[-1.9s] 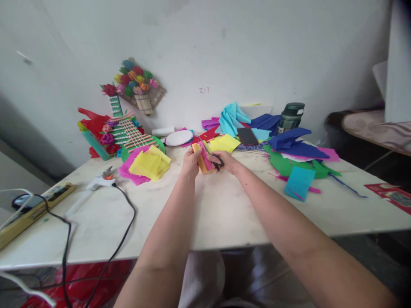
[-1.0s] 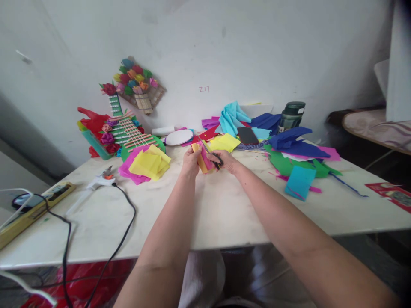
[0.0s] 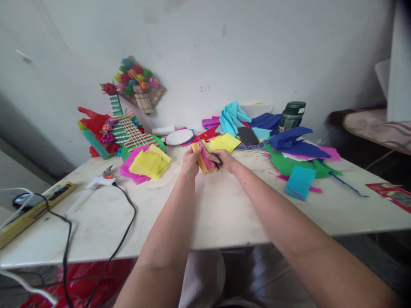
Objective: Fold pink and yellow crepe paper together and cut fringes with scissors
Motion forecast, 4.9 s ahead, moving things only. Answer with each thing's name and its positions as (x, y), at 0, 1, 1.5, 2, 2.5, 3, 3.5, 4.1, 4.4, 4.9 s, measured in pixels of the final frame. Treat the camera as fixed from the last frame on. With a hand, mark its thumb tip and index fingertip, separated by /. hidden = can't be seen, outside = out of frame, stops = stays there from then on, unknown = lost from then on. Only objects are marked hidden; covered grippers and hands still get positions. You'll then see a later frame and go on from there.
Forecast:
black-handled scissors: (212, 156) (213, 156) (213, 156) (213, 155) (213, 155) (216, 153) (217, 151) (217, 161) (220, 168) (220, 168)
left hand: (204, 147)/(201, 145) (205, 148)/(203, 146) (204, 148)/(202, 146) (205, 149)/(203, 147) (205, 150)/(203, 147) (201, 149)/(200, 148) (203, 149)/(202, 150) (201, 148)/(202, 149) (204, 148)/(205, 149) (209, 149)/(211, 152)
right hand: (204, 155)/(210, 160) (205, 154)/(211, 160) (205, 154)/(210, 160) (206, 152)/(211, 159) (205, 153)/(212, 159) (209, 153)/(213, 155) (212, 157)/(217, 154) (216, 155)/(218, 158) (208, 154)/(209, 159) (212, 154)/(213, 158)

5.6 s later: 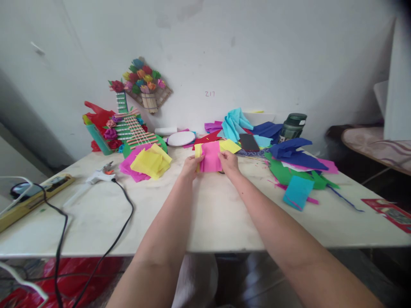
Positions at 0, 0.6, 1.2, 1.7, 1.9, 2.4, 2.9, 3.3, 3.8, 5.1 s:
black-handled scissors: (221, 171) (221, 171) (221, 171) (221, 171) (221, 171) (221, 171) (221, 171) (221, 171) (218, 164) (237, 158)
pink crepe paper square: (211, 157) (212, 155) (214, 156) (214, 156) (214, 156) (214, 157) (213, 156) (211, 156) (195, 150) (199, 152)
small yellow crepe paper piece: (198, 155) (199, 151) (189, 149) (150, 158) stops
left hand: (206, 156)/(205, 156) (205, 151)/(205, 158) (180, 149)/(185, 155) (149, 159)/(154, 160) (154, 160)/(146, 158) (158, 157)/(159, 157) (207, 150)/(205, 155) (206, 151)/(202, 160) (187, 148)/(189, 153) (192, 149)/(194, 152)
right hand: (219, 153)/(218, 157) (221, 150)/(221, 158) (224, 151)/(223, 157) (224, 152)/(223, 158) (224, 152)/(223, 159) (223, 152)/(223, 159) (222, 151)/(223, 160) (221, 151)/(221, 159) (222, 161)/(222, 158) (239, 160)/(241, 158)

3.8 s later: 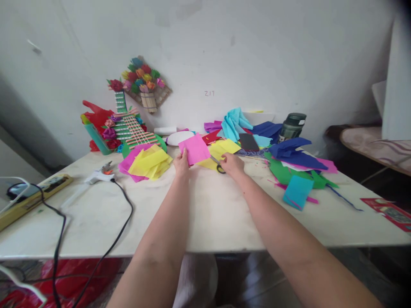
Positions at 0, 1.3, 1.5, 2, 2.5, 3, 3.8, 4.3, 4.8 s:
black-handled scissors: (218, 164) (237, 158) (239, 158) (243, 161) stops
pink crepe paper square: (195, 150) (199, 152) (200, 152) (196, 152) (189, 150) (188, 149) (210, 156) (222, 149) (222, 155)
long yellow crepe paper sheet: (211, 161) (211, 161) (211, 161) (218, 160) (213, 154) (205, 164) (201, 171) (204, 165) (203, 163)
left hand: (187, 147)/(189, 153) (192, 149)/(194, 152) (192, 148)/(194, 151) (187, 150)/(192, 148) (182, 147)/(193, 144) (179, 146)/(188, 140) (204, 150)/(207, 153) (192, 161)/(180, 161) (192, 164)/(187, 155)
right hand: (221, 160)/(221, 158) (239, 160)/(241, 157) (231, 158)/(230, 156) (224, 161)/(223, 160) (223, 152)/(223, 152) (214, 154)/(211, 160) (214, 154)/(214, 155) (228, 148)/(226, 147) (230, 152)/(227, 150)

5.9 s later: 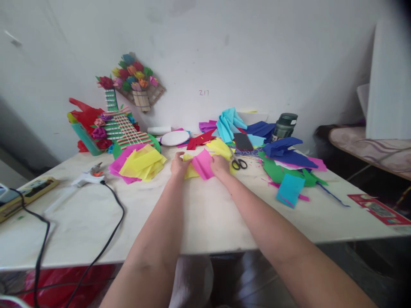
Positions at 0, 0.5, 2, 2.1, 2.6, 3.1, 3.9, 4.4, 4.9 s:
pink crepe paper square: (203, 164) (212, 157) (223, 153) (224, 153) (213, 148) (208, 158) (207, 156) (207, 158) (204, 160)
long yellow crepe paper sheet: (193, 167) (199, 164) (209, 160) (210, 159) (205, 164) (200, 167) (200, 169) (198, 166) (199, 174)
right hand: (210, 159)/(208, 162) (220, 153)/(216, 155) (232, 152)/(227, 153) (233, 151)/(226, 152) (218, 146)/(218, 146) (214, 154)/(215, 154) (212, 154)/(215, 153) (210, 155)/(211, 155) (211, 157)/(212, 159)

